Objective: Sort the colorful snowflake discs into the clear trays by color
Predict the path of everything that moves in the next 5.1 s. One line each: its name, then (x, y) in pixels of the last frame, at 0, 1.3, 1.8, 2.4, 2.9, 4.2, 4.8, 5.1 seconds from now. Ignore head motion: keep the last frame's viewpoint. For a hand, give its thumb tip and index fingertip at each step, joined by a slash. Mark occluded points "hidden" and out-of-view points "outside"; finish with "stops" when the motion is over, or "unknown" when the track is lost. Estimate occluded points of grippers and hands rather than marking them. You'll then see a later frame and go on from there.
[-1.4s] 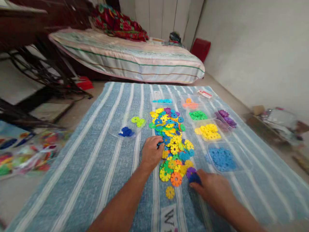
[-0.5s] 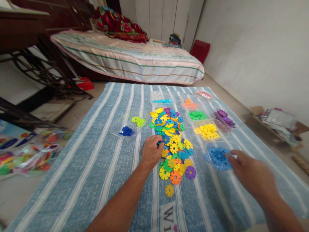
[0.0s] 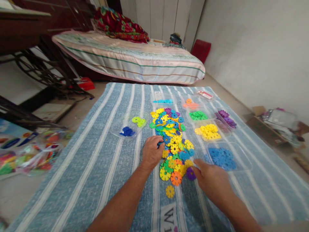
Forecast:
right hand: (194, 167)/(194, 165) (187, 161)/(187, 156) (188, 160)/(190, 163) (186, 141)/(189, 146) (183, 139)/(188, 140) (189, 151)/(188, 142) (189, 143)/(190, 145) (179, 120)/(180, 123)

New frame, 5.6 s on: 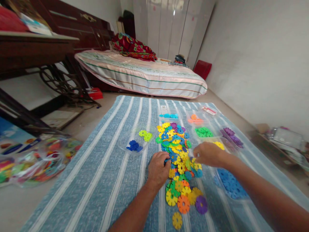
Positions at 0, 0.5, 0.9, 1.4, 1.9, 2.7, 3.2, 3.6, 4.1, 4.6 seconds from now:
turquoise snowflake disc: (198, 173) (196, 172) (182, 112) hidden hidden hidden hidden hidden hidden hidden
yellow snowflake disc: (196, 165) (196, 165) (196, 165) (196, 165) (197, 165) (207, 148) hidden hidden hidden hidden
yellow snowflake disc: hidden hidden hidden hidden hidden (195, 162) (194, 163) (196, 165) (220, 146) hidden
dark blue snowflake disc: hidden hidden hidden hidden hidden hidden hidden (195, 159) (195, 159) (176, 156)
right hand: (198, 158)/(197, 159) (201, 174)/(202, 177) (186, 117)/(187, 117) (198, 164)/(198, 160) (197, 170)/(198, 167) (207, 154)/(208, 157) (199, 162)/(196, 163) (202, 163)/(201, 166) (219, 147)/(221, 149) (199, 161)/(194, 162)

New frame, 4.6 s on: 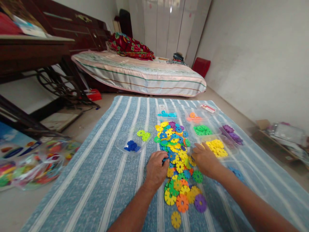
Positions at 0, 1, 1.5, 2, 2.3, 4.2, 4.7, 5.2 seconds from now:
dark blue snowflake disc: (174, 155) (128, 147) hidden hidden hidden hidden hidden hidden
left hand: (166, 160)/(169, 159) (165, 160)/(168, 155) (167, 161)/(170, 159) (167, 161)/(170, 160) (167, 161)/(170, 160) (170, 156)/(170, 153) stops
right hand: (197, 160)/(193, 160) (130, 150)/(137, 149) (185, 148)/(186, 150) (188, 145)/(188, 147) (187, 144)/(187, 148) unknown

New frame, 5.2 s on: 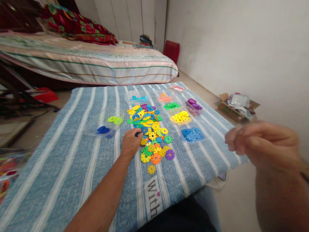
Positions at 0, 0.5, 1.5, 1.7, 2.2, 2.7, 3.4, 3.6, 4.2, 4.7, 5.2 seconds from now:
lime green snowflake disc: hidden hidden hidden hidden hidden hidden hidden hidden hidden (150, 138) (116, 117)
left hand: (141, 134)/(142, 132) (141, 135)/(142, 134) (139, 136)/(141, 135) (139, 136)/(141, 136) (139, 137)/(141, 136) (139, 137)/(141, 136) (139, 137)/(141, 136) (139, 137)/(141, 136) (139, 138)/(141, 136) (145, 137)/(147, 133) (112, 117)/(115, 115)
right hand: (248, 140)/(242, 138) (171, 155)/(174, 161) (164, 139)/(163, 136) (165, 136)/(166, 132) (167, 135)/(167, 137) (160, 130)/(162, 128) (164, 125)/(166, 127) (176, 116)/(179, 116) (163, 138)/(164, 141) (154, 134)/(155, 141) (160, 133)/(158, 131)

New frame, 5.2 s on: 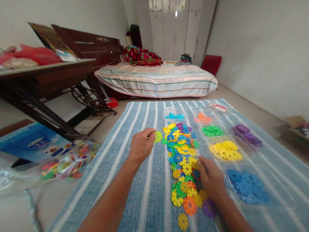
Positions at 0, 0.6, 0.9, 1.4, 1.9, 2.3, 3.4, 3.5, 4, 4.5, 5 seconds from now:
left hand: (155, 135)/(157, 133) (149, 136)/(153, 137) (153, 132)/(154, 134) (190, 160)/(189, 159) (196, 166)/(196, 163) (193, 158)/(190, 158) (193, 162)/(193, 162) (195, 159)/(192, 160) (198, 151)/(197, 151) (185, 167)/(186, 167) (185, 170)/(187, 169)
right hand: (200, 164)/(197, 160) (202, 160)/(199, 157) (203, 160)/(199, 157) (202, 159)/(198, 156) (203, 158)/(198, 155) (204, 158)/(199, 153) stops

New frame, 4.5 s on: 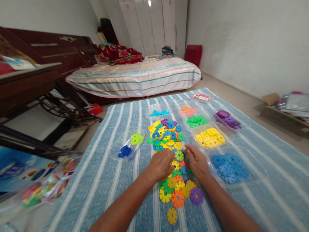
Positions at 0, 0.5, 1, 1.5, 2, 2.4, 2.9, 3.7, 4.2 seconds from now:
yellow snowflake disc: (175, 166) (175, 167) (194, 141) hidden hidden hidden hidden hidden hidden
left hand: (170, 165)/(172, 164) (171, 168)/(173, 166) (190, 142)/(191, 140) (172, 158)/(173, 162) (163, 173)/(159, 177) (166, 170)/(161, 176) (188, 146)/(189, 147) (170, 187)/(169, 189) (195, 148)/(197, 148)
right hand: (188, 151)/(184, 147) (188, 150)/(184, 147) (191, 147)/(185, 145) (193, 146)/(187, 145) stops

